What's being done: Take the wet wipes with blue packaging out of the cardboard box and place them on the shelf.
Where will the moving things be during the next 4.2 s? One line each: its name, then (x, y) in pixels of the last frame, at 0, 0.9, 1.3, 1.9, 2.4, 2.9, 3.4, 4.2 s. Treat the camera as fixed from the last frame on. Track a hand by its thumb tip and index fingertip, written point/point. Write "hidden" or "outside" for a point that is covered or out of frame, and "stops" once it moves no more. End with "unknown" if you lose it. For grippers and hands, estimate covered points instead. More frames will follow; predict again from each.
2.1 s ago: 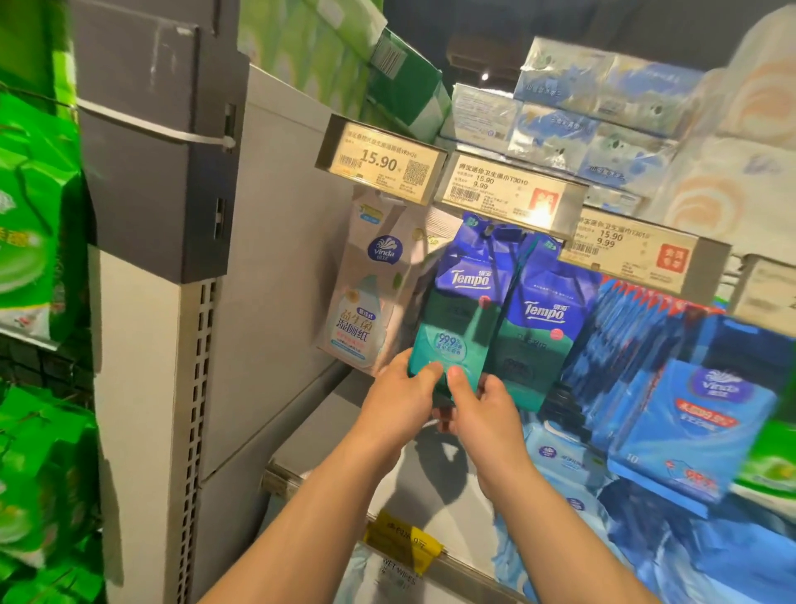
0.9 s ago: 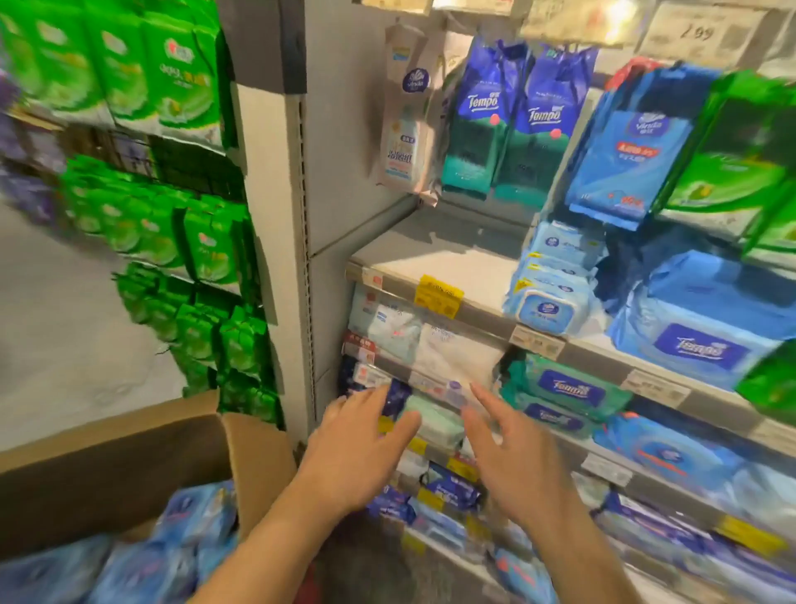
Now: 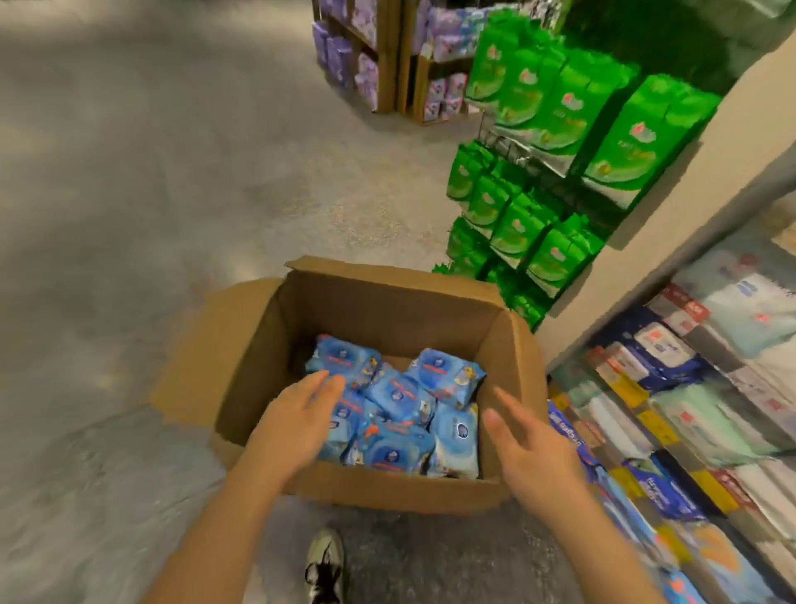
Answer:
blue cartoon wet wipes pack: (391, 450) (391, 450) (377, 452) (400, 398) (486, 405) outside outside outside
left hand: (338, 379)/(334, 374) (309, 386)/(305, 385) (312, 390)/(307, 385) (339, 377)/(341, 375) (470, 352)/(497, 372) outside/(781, 436) outside outside
right hand: (487, 408)/(489, 386) (378, 454)/(379, 407) (370, 468)/(378, 429) (382, 402)/(405, 377) (496, 352)/(489, 368) outside outside outside

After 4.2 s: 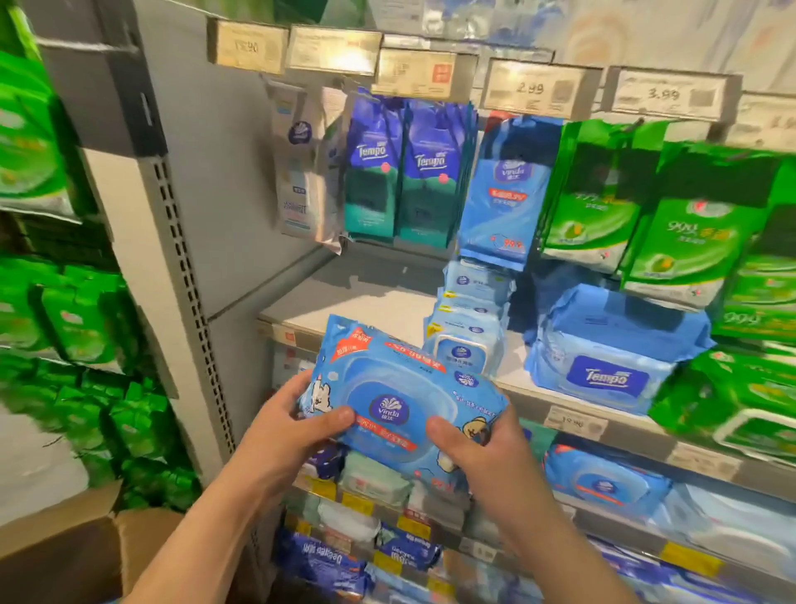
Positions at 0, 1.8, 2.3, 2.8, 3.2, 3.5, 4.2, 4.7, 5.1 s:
blue cartoon wet wipes pack: (398, 406) hidden hidden (410, 260) stops
right hand: (428, 428)/(452, 393) (416, 332)/(418, 305) (429, 345)/(431, 314) (400, 339)/(412, 307) (397, 389)/(408, 343) (297, 527)/(310, 455) outside outside outside

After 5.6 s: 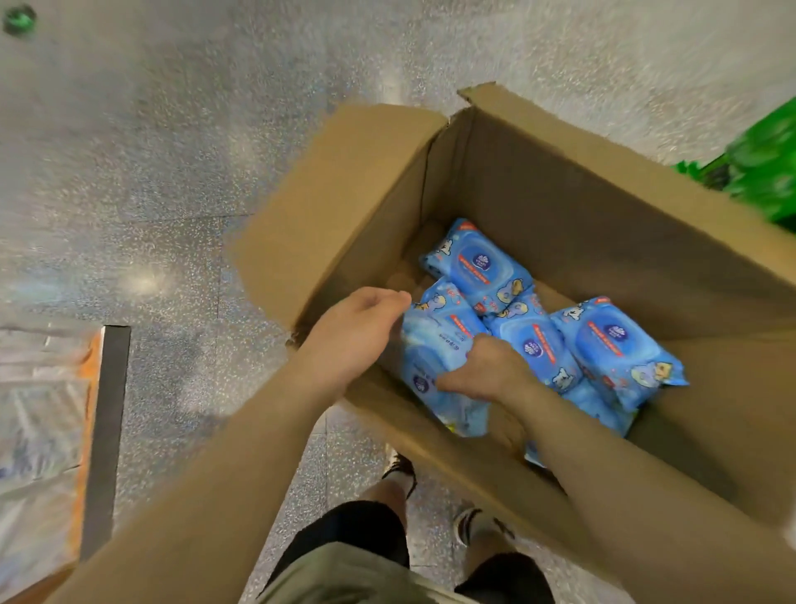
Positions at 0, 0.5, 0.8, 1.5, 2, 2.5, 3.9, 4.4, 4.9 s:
light blue wet wipes pack: (444, 374) outside hidden hidden hidden hidden hidden hidden hidden
left hand: (405, 291)/(406, 305) outside unknown
right hand: (432, 382)/(467, 363) outside unknown

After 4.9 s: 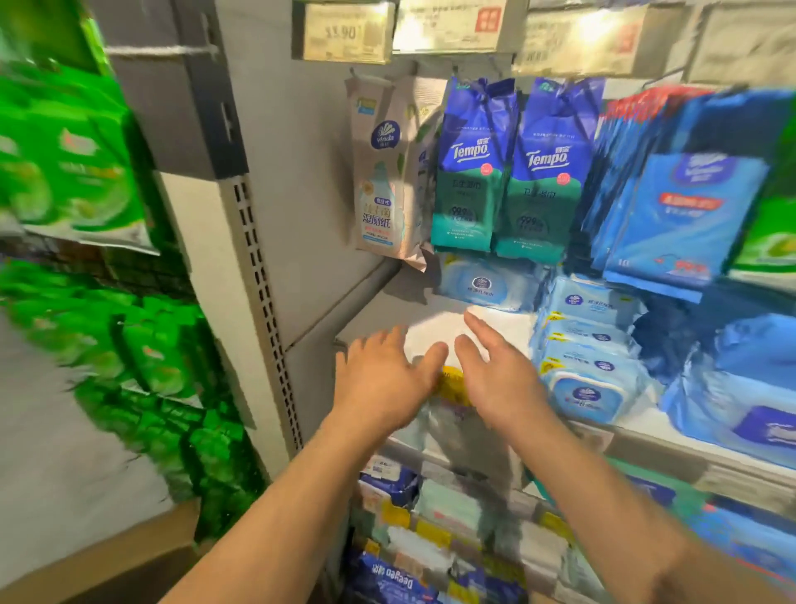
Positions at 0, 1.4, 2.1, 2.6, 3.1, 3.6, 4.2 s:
blue cartoon wet wipes pack: hidden outside outside outside outside (254, 591) (473, 413)
left hand: (441, 342)/(405, 328) outside outside outside outside outside/(226, 588) (432, 414)/(419, 391)
right hand: (462, 336)/(465, 313) outside outside outside outside (340, 522)/(339, 519) (514, 406)/(536, 373)

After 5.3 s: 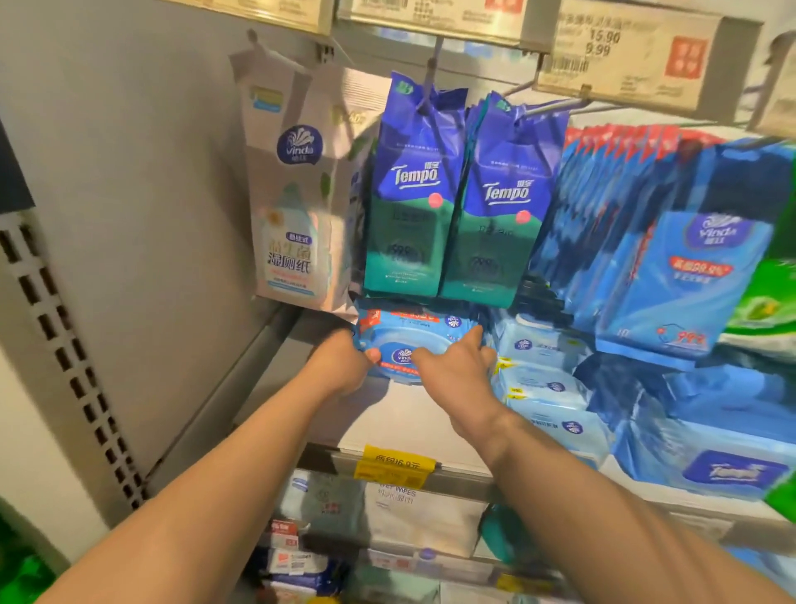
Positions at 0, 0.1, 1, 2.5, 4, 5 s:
blue cartoon wet wipes pack: (410, 345) (412, 342) (410, 324) stops
left hand: (376, 354)/(369, 344) (380, 350)/(373, 341) (395, 475)/(328, 425) unknown
right hand: (417, 353)/(470, 329) (416, 348)/(477, 326) (449, 457)/(440, 423) unknown

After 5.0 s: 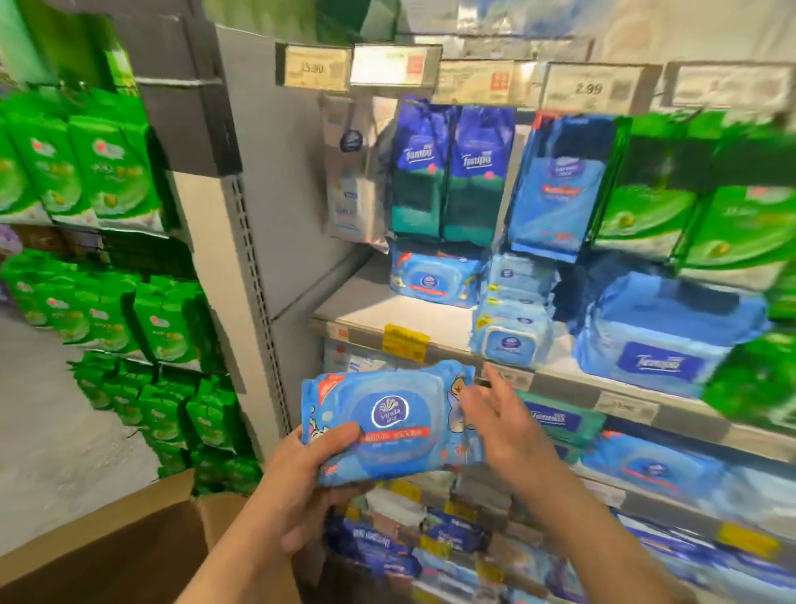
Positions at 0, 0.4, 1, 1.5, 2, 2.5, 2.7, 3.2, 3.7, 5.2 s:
blue cartoon wet wipes pack: (391, 421) (427, 363) (418, 288) (428, 290) stops
light blue wet wipes pack: outside outside outside outside outside outside outside outside outside (354, 432)
left hand: (365, 442)/(365, 422) (403, 360)/(397, 352) (385, 299)/(385, 279) (402, 293)/(397, 278) (353, 359)/(329, 335) outside outside outside outside (346, 437)/(339, 417)
right hand: (455, 389)/(472, 360) (467, 348)/(465, 340) (420, 295)/(446, 272) (446, 296)/(451, 263) (390, 346)/(404, 316) outside/(193, 535) outside/(93, 596) outside outside (397, 436)/(404, 410)

